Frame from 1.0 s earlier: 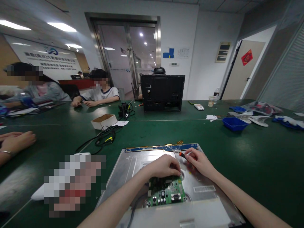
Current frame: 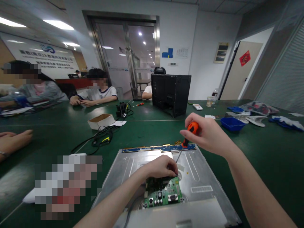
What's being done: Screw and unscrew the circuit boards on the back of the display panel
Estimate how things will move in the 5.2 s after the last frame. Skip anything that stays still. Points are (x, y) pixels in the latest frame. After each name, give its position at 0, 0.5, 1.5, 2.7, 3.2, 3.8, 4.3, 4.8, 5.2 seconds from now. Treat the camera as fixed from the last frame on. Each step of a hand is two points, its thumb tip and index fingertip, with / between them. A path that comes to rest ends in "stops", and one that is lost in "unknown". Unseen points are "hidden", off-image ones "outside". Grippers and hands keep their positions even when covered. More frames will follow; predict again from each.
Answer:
orange and black screwdriver: (188, 136) (178, 158) stops
right hand: (181, 133)/(188, 130) (177, 157)/(176, 154) (177, 160)/(175, 154) (179, 160)/(176, 154) (178, 161)/(176, 156) (180, 160)/(176, 155) (178, 160)/(173, 157) (180, 162)/(174, 156) (177, 158)/(178, 156)

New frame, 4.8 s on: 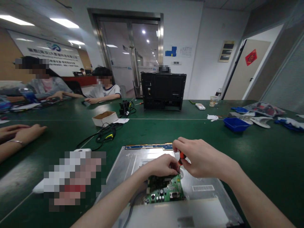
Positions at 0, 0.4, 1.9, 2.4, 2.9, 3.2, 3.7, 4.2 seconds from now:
right hand: (182, 159)/(176, 154) (179, 155)/(180, 154) (179, 155)/(180, 150) (182, 154)/(179, 148) (181, 157)/(181, 152) (184, 157)/(178, 152) (183, 159)/(177, 152) (181, 154)/(178, 149)

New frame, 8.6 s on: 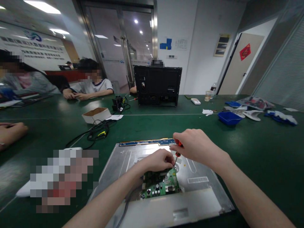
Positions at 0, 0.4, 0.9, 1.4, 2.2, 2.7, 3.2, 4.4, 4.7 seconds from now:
right hand: (173, 147)/(179, 146) (173, 150)/(175, 144) (172, 151)/(175, 147) (173, 150)/(175, 147) (177, 151)/(171, 148) (178, 149)/(176, 146) (178, 153)/(173, 147) (175, 150)/(174, 146) (171, 151)/(174, 148)

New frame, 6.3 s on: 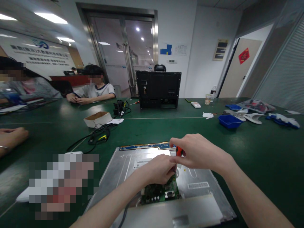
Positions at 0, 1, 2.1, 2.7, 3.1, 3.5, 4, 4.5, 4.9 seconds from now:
right hand: (173, 158)/(172, 150) (175, 156)/(174, 151) (175, 154)/(175, 150) (179, 157)/(173, 152) (176, 154)/(175, 150) (176, 155)/(175, 151) stops

